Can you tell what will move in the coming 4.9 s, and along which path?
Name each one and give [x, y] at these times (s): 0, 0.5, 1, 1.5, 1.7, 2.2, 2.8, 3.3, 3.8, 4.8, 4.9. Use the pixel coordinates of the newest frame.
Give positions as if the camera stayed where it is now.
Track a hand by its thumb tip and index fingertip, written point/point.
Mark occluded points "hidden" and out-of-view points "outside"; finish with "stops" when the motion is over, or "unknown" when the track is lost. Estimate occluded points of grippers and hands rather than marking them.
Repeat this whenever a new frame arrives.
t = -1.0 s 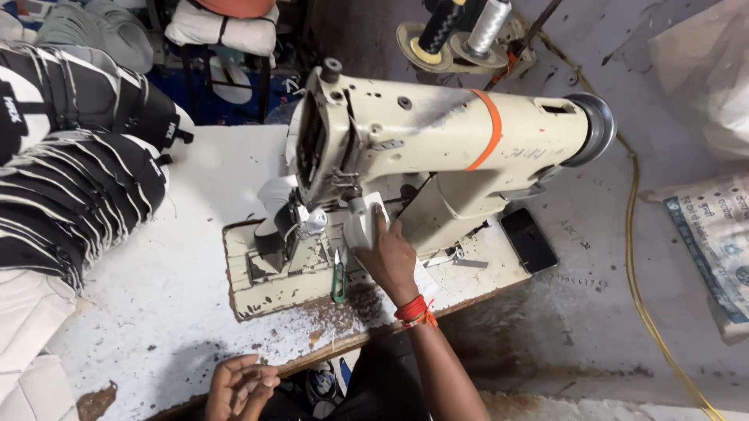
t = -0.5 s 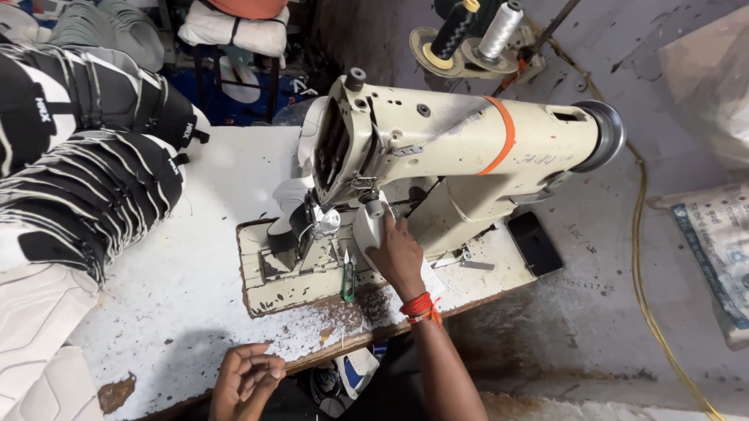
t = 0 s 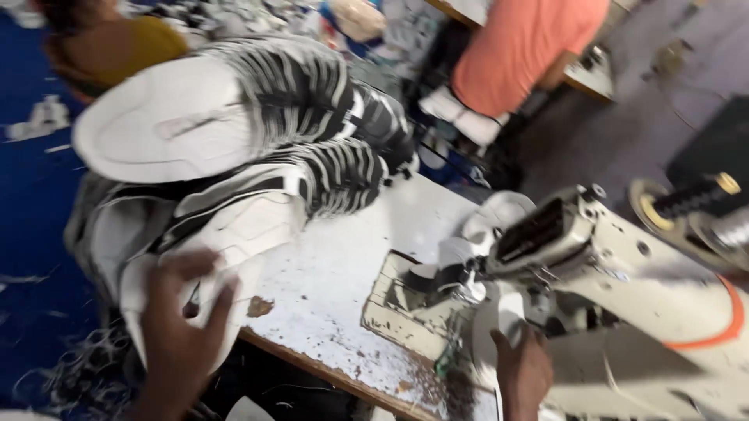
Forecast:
black and white HRX shoe upper: [240, 222] [244, 228] [216, 240] [338, 296] [316, 340] [332, 342] [330, 344] [329, 355] [398, 324] [393, 301] [393, 295]
white heel stiffener piece: [501, 322] [519, 327] [450, 369] [365, 383] outside [414, 320] [405, 331] hidden hidden hidden hidden
left hand: [238, 284]/[213, 263] [229, 251]/[202, 226] [202, 266]/[189, 264] [309, 383]/[315, 368] [311, 351]/[329, 328] [356, 324]/[371, 312] [361, 321]/[369, 305] [373, 310]/[392, 317] [453, 298]/[452, 299] [445, 269]/[446, 272] [439, 270]/[433, 273]
right hand: [494, 333]/[523, 327] [501, 343]/[551, 335] [461, 384]/[458, 373] [380, 389]/[371, 377] outside/[371, 414] [425, 341]/[440, 312] [405, 360]/[400, 323] [378, 383]/[398, 333] [448, 357]/[463, 318] [487, 293]/[458, 284] [514, 268]/[488, 268]

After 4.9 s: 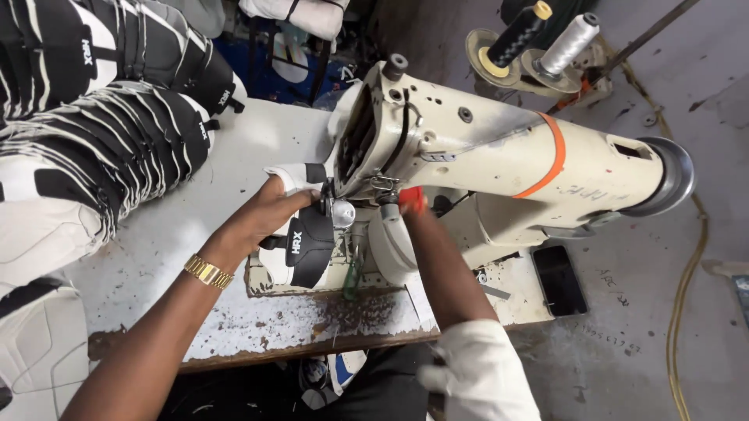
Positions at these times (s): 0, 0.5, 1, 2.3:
black and white HRX shoe upper: [300, 228] [312, 235] [303, 249] [315, 198]
left hand: [312, 198]/[310, 202] [312, 244]/[293, 212] [312, 280]/[299, 225] [353, 174]/[365, 127]
right hand: [399, 166]/[373, 175] [360, 263]/[363, 252] [317, 329]/[326, 308] [414, 241]/[419, 229]

